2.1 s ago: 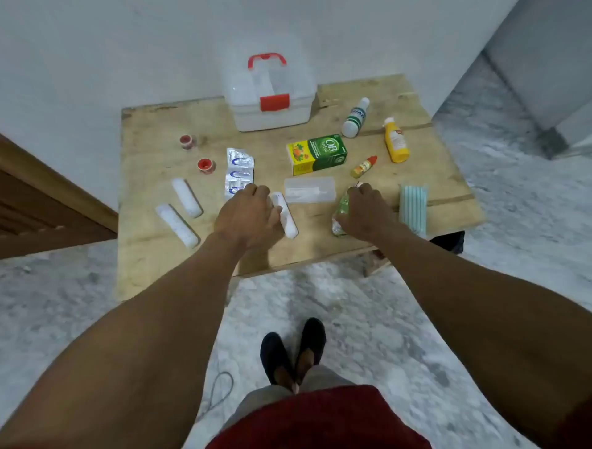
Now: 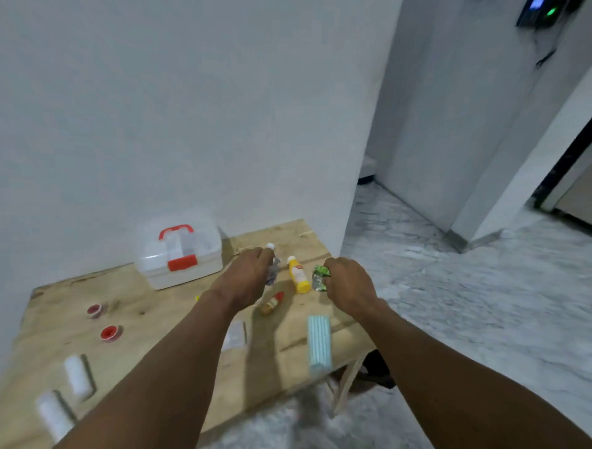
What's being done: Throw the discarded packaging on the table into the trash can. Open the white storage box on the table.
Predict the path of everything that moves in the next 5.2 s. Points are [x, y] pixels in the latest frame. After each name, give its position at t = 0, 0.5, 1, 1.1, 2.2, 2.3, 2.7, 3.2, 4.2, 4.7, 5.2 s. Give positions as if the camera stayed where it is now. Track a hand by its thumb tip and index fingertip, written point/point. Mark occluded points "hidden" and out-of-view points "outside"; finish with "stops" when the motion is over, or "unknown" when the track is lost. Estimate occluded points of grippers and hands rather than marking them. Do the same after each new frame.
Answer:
silver foil medicine packaging: [273, 270] [381, 271] [403, 294] [398, 303] [357, 365] [357, 365] [357, 365] [357, 365] hidden hidden hidden
green foil wrapper: [320, 278] [416, 276] [440, 286] [431, 294] [357, 350] [357, 350] [357, 350] hidden hidden hidden hidden
left hand: [268, 273]/[270, 268] [413, 263]/[411, 263] [436, 265]/[433, 261] [429, 269]/[427, 266] [381, 339]/[371, 333] [384, 333]/[374, 325] [399, 240]/[386, 232] [430, 237]/[410, 230] [203, 333]/[182, 325] [145, 263]/[129, 257] [151, 251]/[131, 245]
right hand: [333, 278]/[330, 272] [450, 269]/[448, 268] [467, 262]/[466, 263] [454, 266]/[450, 266] [393, 322]/[389, 321] [395, 312]/[389, 309] [414, 232]/[408, 225] [434, 215]/[421, 207] [254, 297]/[254, 287] [182, 261]/[186, 269] [179, 255]/[181, 263]

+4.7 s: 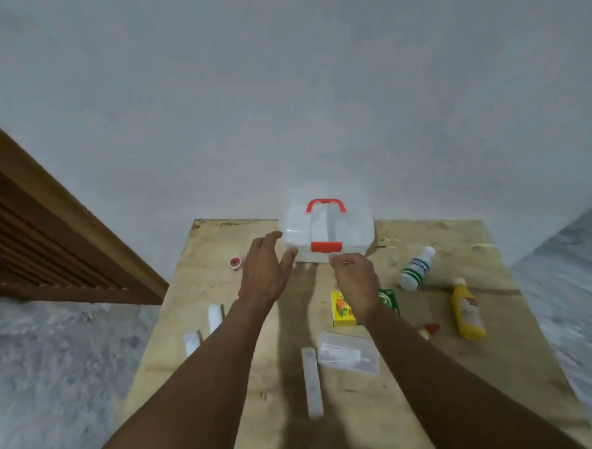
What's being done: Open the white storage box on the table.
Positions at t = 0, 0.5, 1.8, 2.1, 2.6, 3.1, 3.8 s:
white storage box with red handle: [327, 230] [332, 232] [327, 230] [326, 230] [329, 243] [333, 240] [333, 250]
left hand: [294, 246]/[278, 230] [299, 228]/[278, 210] [299, 229]/[281, 208] [300, 231]/[283, 212] [306, 262]/[291, 228] [313, 258]/[284, 229] [318, 266]/[299, 230]
right hand: [330, 253]/[330, 260] [324, 238]/[323, 245] [343, 242]/[342, 239] [342, 245]/[341, 242] [343, 244]/[343, 243] [356, 206]/[354, 192] [367, 156]/[381, 165]

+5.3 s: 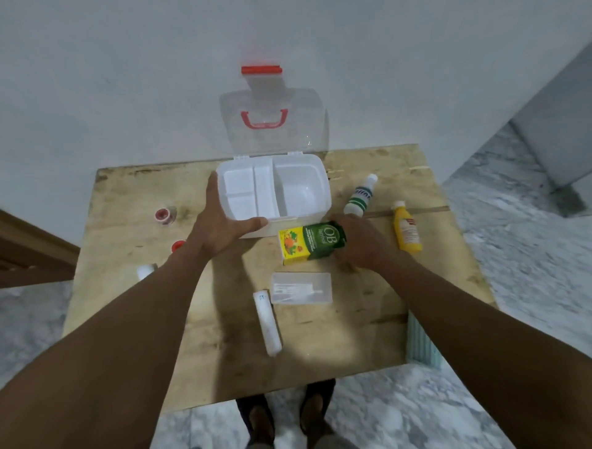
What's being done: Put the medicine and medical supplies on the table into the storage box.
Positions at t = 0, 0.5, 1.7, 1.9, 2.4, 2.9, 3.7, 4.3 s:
green and yellow medicine carton: [312, 241] [323, 236] [286, 186] [284, 186] stops
stack of light blue face masks: [421, 343] [421, 343] [421, 343] [421, 343] [421, 343] [421, 343] [407, 292] [395, 251]
right hand: [332, 251]/[329, 222] [348, 253]/[344, 214] [293, 194]/[298, 168] [279, 201]/[288, 175] [273, 210]/[289, 180] [318, 194]/[316, 183] [406, 321]/[423, 296] [372, 269]/[401, 225]

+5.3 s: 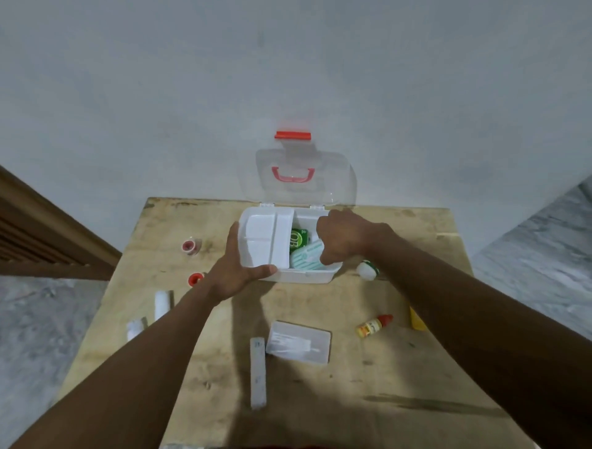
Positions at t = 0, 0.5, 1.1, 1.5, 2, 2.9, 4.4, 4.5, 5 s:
stack of light blue face masks: [310, 256] [295, 262] stops
small clear plastic case: [299, 343] [299, 343] [299, 343] [299, 343] [295, 340] [322, 234] [297, 235] stops
yellow bottle with white cap: [417, 319] [417, 319] [417, 319] [417, 319] [417, 319] [417, 319] [417, 319] [417, 319] [424, 307]
left hand: [277, 266]/[254, 223] [275, 266]/[249, 220] [276, 266]/[251, 223] [281, 269]/[253, 221] [278, 269]/[238, 224] [279, 270]/[252, 224] [275, 266]/[249, 222] [277, 265]/[249, 221] [282, 265]/[261, 224]
right hand: [321, 252]/[328, 241] [297, 264]/[300, 257] [305, 256]/[299, 248] [320, 249]/[314, 242] [307, 365]/[317, 330] [334, 249]/[343, 230] [317, 237]/[326, 224] [339, 236]/[343, 225] [420, 290]/[423, 269]

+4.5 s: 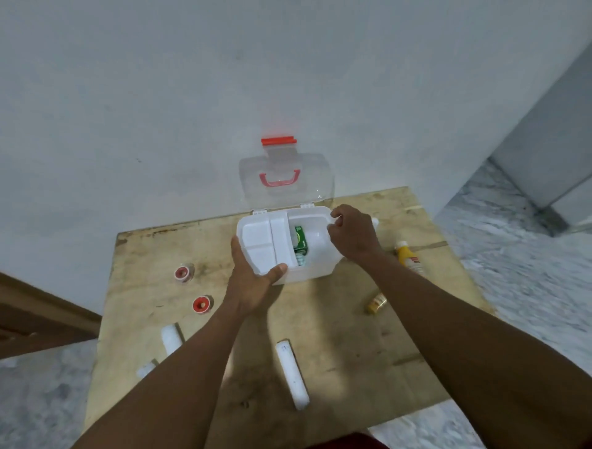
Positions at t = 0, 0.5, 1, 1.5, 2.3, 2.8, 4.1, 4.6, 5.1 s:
yellow bottle with white cap: [408, 257] [420, 269] [418, 270] [385, 220] [313, 227] stops
white bottle with green label: [375, 223] [375, 223] [375, 223] [375, 223] [375, 223] [375, 223] [368, 241] [363, 243] [369, 207]
left hand: [288, 265]/[247, 232] [293, 265]/[261, 232] [290, 264]/[277, 237] [289, 267]/[243, 235] [289, 264]/[249, 230] [288, 261]/[251, 228] [294, 265]/[246, 229] [294, 261]/[262, 229] [295, 266]/[251, 230]
right hand: [336, 226]/[335, 216] [411, 258]/[408, 240] [405, 269]/[406, 243] [365, 222]/[388, 190] [310, 237]/[314, 209] [321, 237]/[316, 215] [370, 234]/[381, 225] [354, 233]/[369, 219] [359, 199]/[381, 181]

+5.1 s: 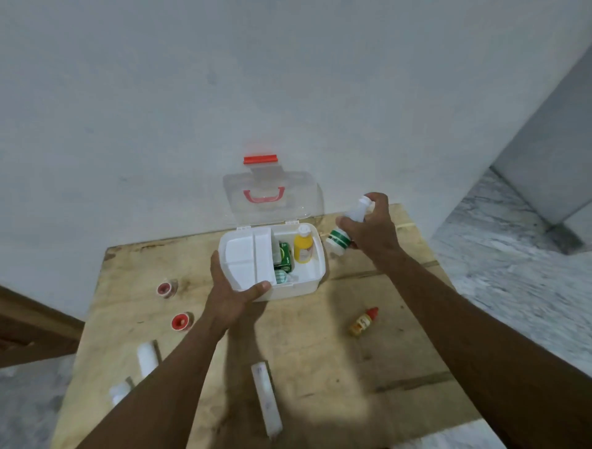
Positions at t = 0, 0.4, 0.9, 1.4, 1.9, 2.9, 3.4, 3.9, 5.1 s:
white bottle with green label: [348, 226] [307, 246] [305, 257] stops
small amber bottle with red cap: [364, 321] [364, 321] [364, 321] [364, 321] [355, 324] [309, 253] [297, 256] [293, 270] [302, 277]
right hand: [338, 219]/[361, 200] [297, 256]/[309, 225] [314, 265]/[310, 237] [324, 265]/[324, 246] [358, 313]/[377, 304] [301, 255]/[308, 238] [292, 256]/[294, 251] [292, 262]/[291, 264] [308, 288]/[304, 230]

